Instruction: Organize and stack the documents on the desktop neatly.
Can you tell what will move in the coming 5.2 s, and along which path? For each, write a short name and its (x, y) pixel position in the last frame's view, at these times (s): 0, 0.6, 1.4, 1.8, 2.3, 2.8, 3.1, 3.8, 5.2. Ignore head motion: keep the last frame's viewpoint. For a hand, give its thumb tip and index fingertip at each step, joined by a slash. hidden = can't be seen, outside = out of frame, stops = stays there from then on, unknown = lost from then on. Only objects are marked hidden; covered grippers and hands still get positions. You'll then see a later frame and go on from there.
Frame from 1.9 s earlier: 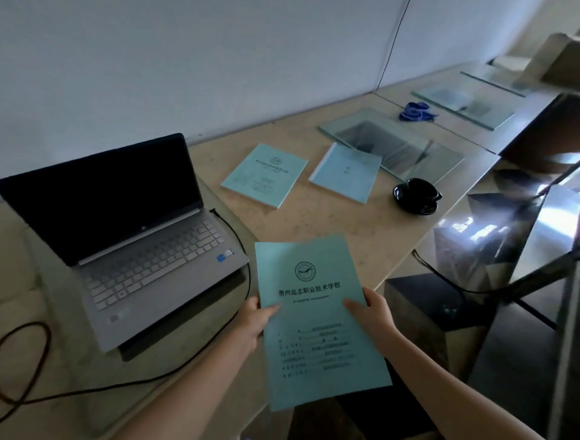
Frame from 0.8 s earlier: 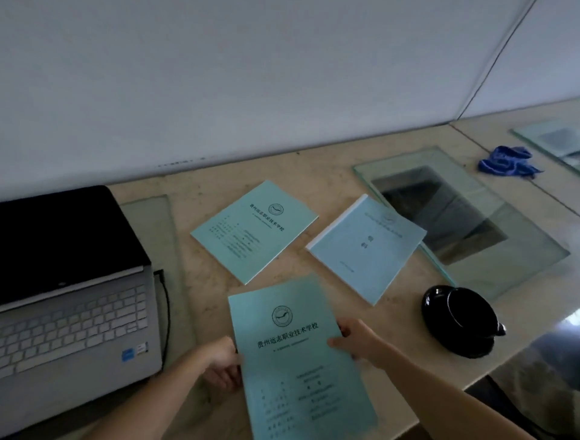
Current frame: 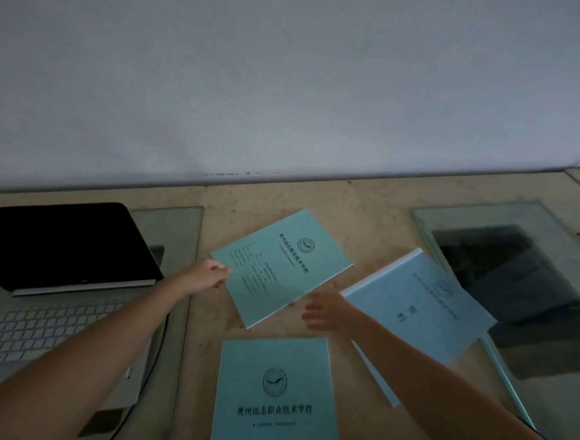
green booklet: (281, 266) (277, 266) (287, 272) (285, 366) (277, 424) (282, 424) (282, 423) (274, 423) (269, 418)
blue booklet with white spine: (417, 316) (417, 316) (417, 316) (417, 316) (417, 316) (417, 316) (417, 316) (417, 316) (403, 321)
left hand: (229, 269)/(228, 278) (245, 254)/(232, 244) (251, 291)/(265, 271) (223, 380)/(227, 369) outside outside outside/(211, 420) (219, 418)/(216, 424) (367, 286)/(360, 284)
right hand: (309, 300)/(306, 302) (307, 279)/(304, 287) (332, 271)/(321, 276) (336, 354)/(327, 342) (327, 415)/(320, 397) (335, 416)/(338, 401) (342, 419)/(334, 414) (339, 415)/(335, 420) (449, 331)/(449, 321)

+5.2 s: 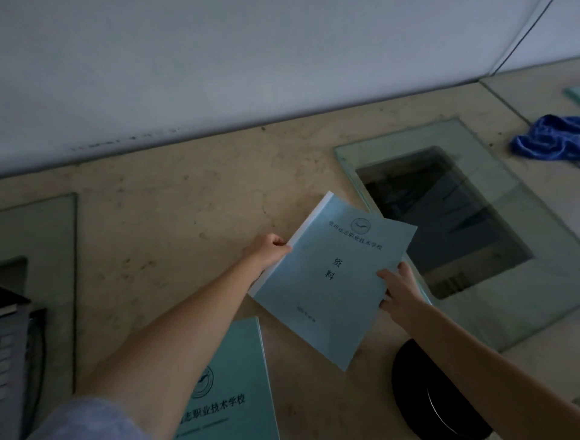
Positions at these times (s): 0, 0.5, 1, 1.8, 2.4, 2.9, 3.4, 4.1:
blue booklet with white spine: (333, 274) (319, 297) (225, 406) outside outside (206, 439) (215, 431) (159, 321)
left hand: (291, 246)/(285, 245) (269, 271)/(266, 264) (156, 423)/(150, 406) outside outside/(139, 439) (136, 435)/(139, 423) (165, 430)/(160, 413) (61, 378)/(52, 340)
right hand: (377, 273)/(378, 263) (376, 277)/(372, 256) (275, 361)/(267, 340) (263, 394)/(248, 387) (243, 392)/(242, 394) (250, 389)/(245, 389) (264, 391)/(257, 376) (230, 302)/(212, 290)

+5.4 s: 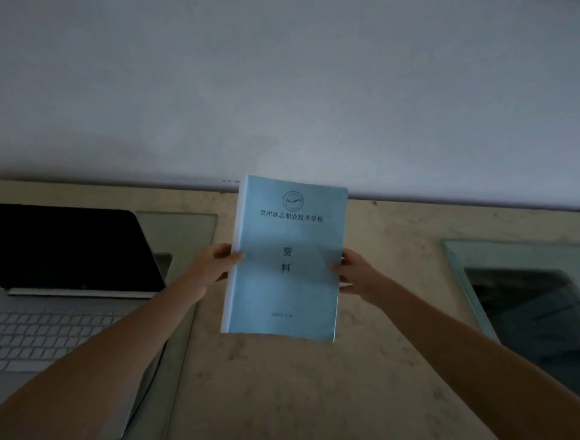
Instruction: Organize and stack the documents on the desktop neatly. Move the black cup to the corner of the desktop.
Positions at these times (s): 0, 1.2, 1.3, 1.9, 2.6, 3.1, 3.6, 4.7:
blue booklet with white spine: (285, 260) (267, 219) stops
left hand: (243, 258)/(242, 255) (237, 214)/(234, 212) (246, 214)/(239, 203) (432, 354)/(426, 294) outside outside outside outside
right hand: (327, 266)/(324, 255) (301, 219)/(295, 218) (305, 220)/(301, 220) (444, 356)/(470, 305) outside outside outside outside

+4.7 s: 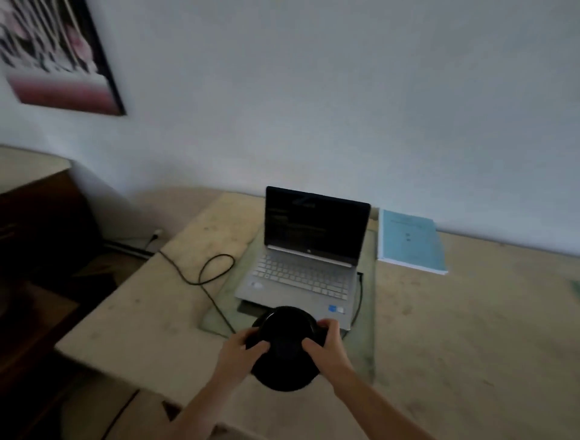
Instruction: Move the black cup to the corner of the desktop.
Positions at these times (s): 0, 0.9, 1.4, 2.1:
black cup with saucer: (285, 347) (185, 281) (206, 245) (243, 213)
left hand: (266, 345)/(266, 335) (144, 260)/(139, 257) (174, 213)/(171, 215) (218, 188)/(213, 189)
right hand: (301, 340)/(315, 327) (175, 261)/(189, 251) (195, 219)/(205, 216) (233, 195)/(239, 192)

